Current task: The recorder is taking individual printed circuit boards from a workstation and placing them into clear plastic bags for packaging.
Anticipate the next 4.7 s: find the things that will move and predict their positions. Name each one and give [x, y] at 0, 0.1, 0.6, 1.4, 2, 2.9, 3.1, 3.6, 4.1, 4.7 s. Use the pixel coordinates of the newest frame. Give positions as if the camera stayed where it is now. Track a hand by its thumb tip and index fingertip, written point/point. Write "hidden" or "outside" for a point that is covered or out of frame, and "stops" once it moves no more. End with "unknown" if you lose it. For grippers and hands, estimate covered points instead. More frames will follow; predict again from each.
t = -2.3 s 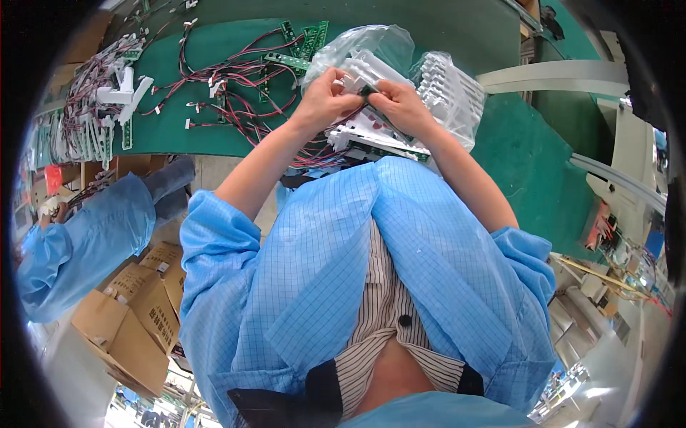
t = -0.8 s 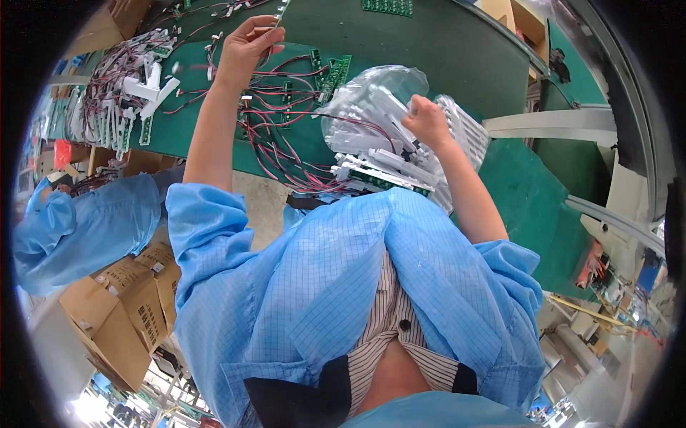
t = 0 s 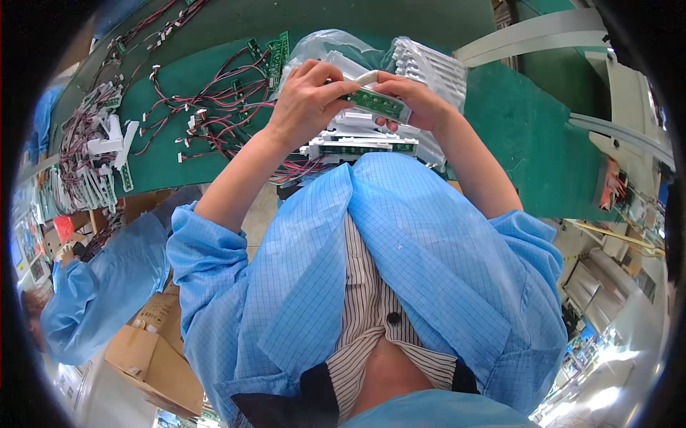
green circuit board with wires: [375, 103] [376, 106] [372, 107] [374, 119] [341, 101] [342, 96] [367, 111] hidden hidden hidden
white plastic housing: [384, 95] [385, 98] [381, 100] [362, 106] [319, 100] [313, 99] [345, 109] [363, 115] [360, 135] [360, 135]
green circuit board with wires: [275, 59] [275, 59] [275, 59] [275, 59] [275, 59] [275, 59] [275, 59] [275, 59] [278, 54] [341, 48]
white plastic housing: hidden hidden hidden hidden hidden hidden hidden hidden [352, 71] [352, 93]
left hand: [349, 105]/[357, 88] [346, 109]/[354, 92] [343, 113]/[349, 95] [348, 119]/[363, 96] [330, 106]/[323, 91] [332, 101]/[328, 92] [299, 107]/[292, 101] [258, 129]/[251, 126] [283, 70]/[266, 69] [309, 69]/[300, 61]
right hand: [377, 87]/[360, 86] [377, 89]/[359, 89] [370, 90]/[354, 91] [362, 111]/[352, 97] [359, 110]/[364, 108] [347, 101]/[355, 108] [366, 118]/[370, 117] [370, 124]/[372, 109] [366, 78]/[373, 70] [368, 104]/[353, 92]

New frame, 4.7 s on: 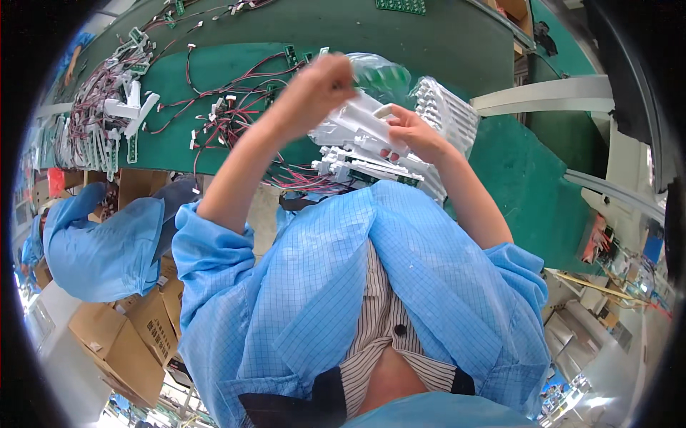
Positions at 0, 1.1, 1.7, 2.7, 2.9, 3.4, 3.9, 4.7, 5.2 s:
green circuit board with wires: [381, 76] [390, 136] [388, 142] [367, 115] [367, 119] [363, 122] [369, 120] [402, 162] [402, 162]
white plastic housing: [375, 120] [390, 124] [388, 128] [364, 104] [362, 107] [361, 109] [361, 109] [391, 151] [391, 151]
green circuit board with wires: hidden [320, 64] [320, 64] [320, 64] [320, 64] [320, 64] [320, 64] [320, 64] [293, 30]
white plastic housing: hidden hidden hidden hidden hidden hidden hidden [372, 106] [380, 94]
left hand: [346, 88]/[340, 78] [369, 134]/[381, 121] [370, 143]/[380, 130] [363, 121]/[357, 103] [363, 126]/[361, 108] [355, 125]/[353, 114] [357, 124]/[356, 107] [261, 89]/[254, 90] [304, 53]/[294, 55]
right hand: [388, 134]/[376, 119] [388, 116]/[370, 116] [384, 123]/[373, 124] [373, 125]/[379, 131] [371, 127]/[380, 132] [367, 128]/[377, 127] [370, 123]/[381, 122] [385, 125]/[392, 120] [389, 108]/[395, 101]

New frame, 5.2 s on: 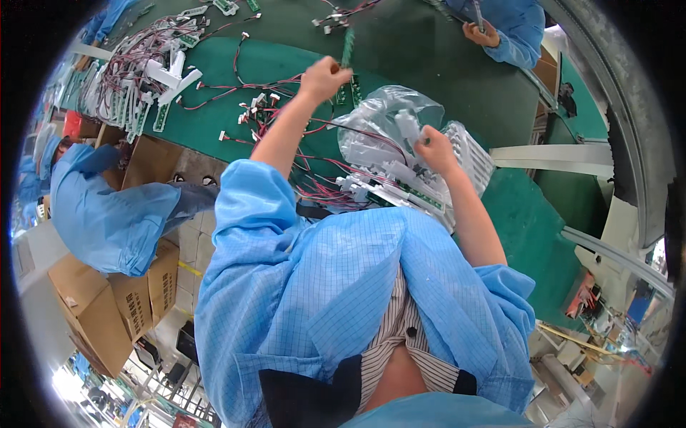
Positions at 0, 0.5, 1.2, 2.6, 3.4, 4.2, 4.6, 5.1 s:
green circuit board with wires: [347, 49] [432, 134] [414, 163] [430, 174] [411, 151] [412, 153] stops
white plastic housing: [409, 128] [435, 136] [452, 146] [434, 169] [406, 139] [404, 143] [400, 145] [397, 145]
left hand: [351, 74]/[341, 73] [406, 107]/[410, 117] [398, 146]/[401, 135] [400, 163]/[413, 150] [388, 141]/[390, 124] [393, 150]/[391, 138] [389, 152]/[386, 141] [387, 148]/[384, 136]
right hand: [415, 144]/[422, 138] [444, 125]/[430, 128] [459, 142]/[444, 141] [422, 153]/[409, 154] [406, 163]/[406, 154] [403, 157]/[412, 159] [401, 158]/[410, 161] [394, 163]/[398, 161]

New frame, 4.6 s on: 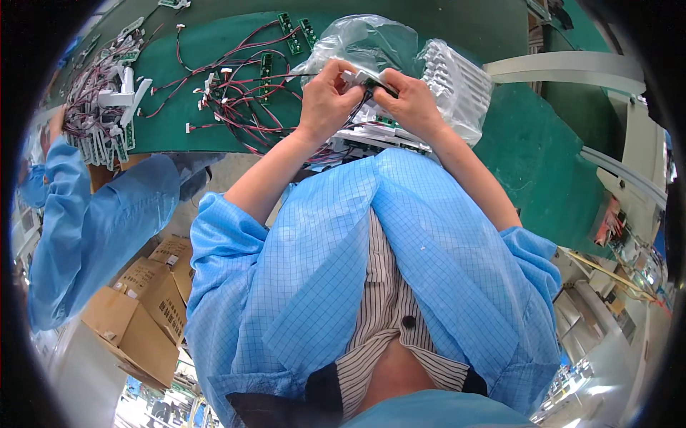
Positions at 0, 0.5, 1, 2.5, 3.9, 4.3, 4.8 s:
green circuit board with wires: [377, 87] [375, 89] [405, 129] [423, 135] stops
white plastic housing: [367, 78] [365, 78] [389, 114] [407, 120] hidden hidden hidden
green circuit board with wires: [309, 33] [309, 33] [309, 33] [406, 96] [372, 80] stops
white plastic housing: hidden hidden hidden [404, 85] [376, 74] [363, 72] [360, 75]
left hand: [362, 88]/[355, 78] [359, 84]/[352, 72] [283, 89]/[266, 95] [374, 88]/[392, 74] [352, 71]/[349, 45] [356, 82]/[351, 65] [356, 85]/[351, 68]
right hand: [377, 91]/[389, 92] [371, 99]/[376, 95] [412, 144]/[413, 119] [396, 74]/[379, 75] [381, 100]/[373, 80] [372, 88]/[380, 95] [371, 88]/[382, 89]

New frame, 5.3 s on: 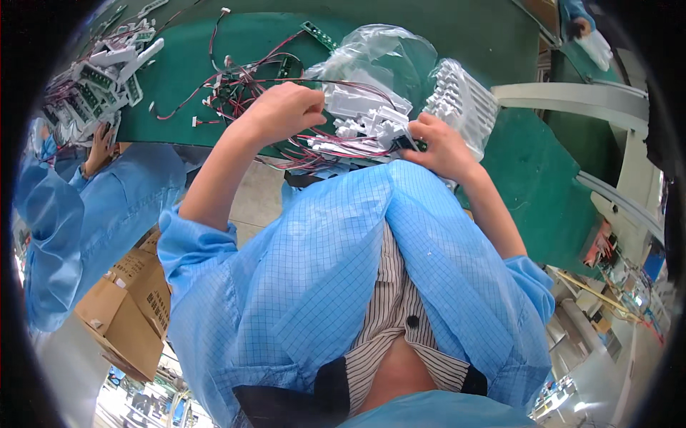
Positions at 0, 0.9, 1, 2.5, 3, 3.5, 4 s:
green circuit board with wires: [319, 36] [336, 16] [351, 24] [405, 103] [404, 107] [393, 97] [376, 80]
white plastic housing: hidden [416, 86] [414, 86] [396, 86] [401, 95] [397, 92] [382, 75]
left hand: [318, 113]/[309, 108] [304, 24]/[304, 8] [316, 33]/[318, 16] [369, 93]/[382, 84] [374, 100]/[385, 88] [372, 93]/[381, 73] [376, 95]/[375, 75]
right hand: [406, 145]/[416, 137] [430, 91]/[421, 84] [429, 89]/[417, 83] [408, 83]/[391, 87] [403, 88]/[389, 93] [396, 106]/[387, 96] [393, 98]/[402, 104]

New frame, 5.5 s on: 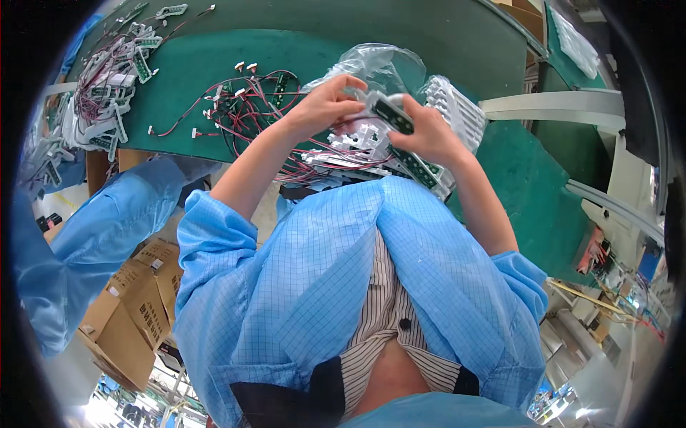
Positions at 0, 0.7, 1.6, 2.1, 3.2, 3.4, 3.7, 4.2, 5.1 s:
green circuit board with wires: [393, 116] [409, 164] stops
white plastic housing: [381, 105] [393, 146] [393, 146] [393, 146] [393, 146] [393, 146] [393, 146] hidden hidden
green circuit board with wires: [280, 90] [280, 90] [274, 52] [257, 17] [385, 87] [397, 101] [400, 110] [400, 119] [373, 101]
white plastic housing: hidden [414, 102] [392, 107] [439, 94] [402, 81] [395, 85] [396, 98] [397, 109] [366, 94]
left hand: [364, 107]/[368, 94] [275, 80]/[281, 72] [253, 49]/[265, 41] [239, 15]/[241, 9] [355, 88]/[368, 71] [366, 93]/[380, 76] [367, 101]/[383, 88] [369, 112]/[381, 99] [365, 108]/[364, 93]
right hand: [395, 134]/[396, 109] [403, 119]/[405, 117] [401, 111]/[404, 110] [450, 93]/[440, 95] [420, 76]/[398, 82] [410, 86]/[386, 89] [404, 90]/[382, 93] [395, 103]/[380, 105] [380, 111]/[384, 113]

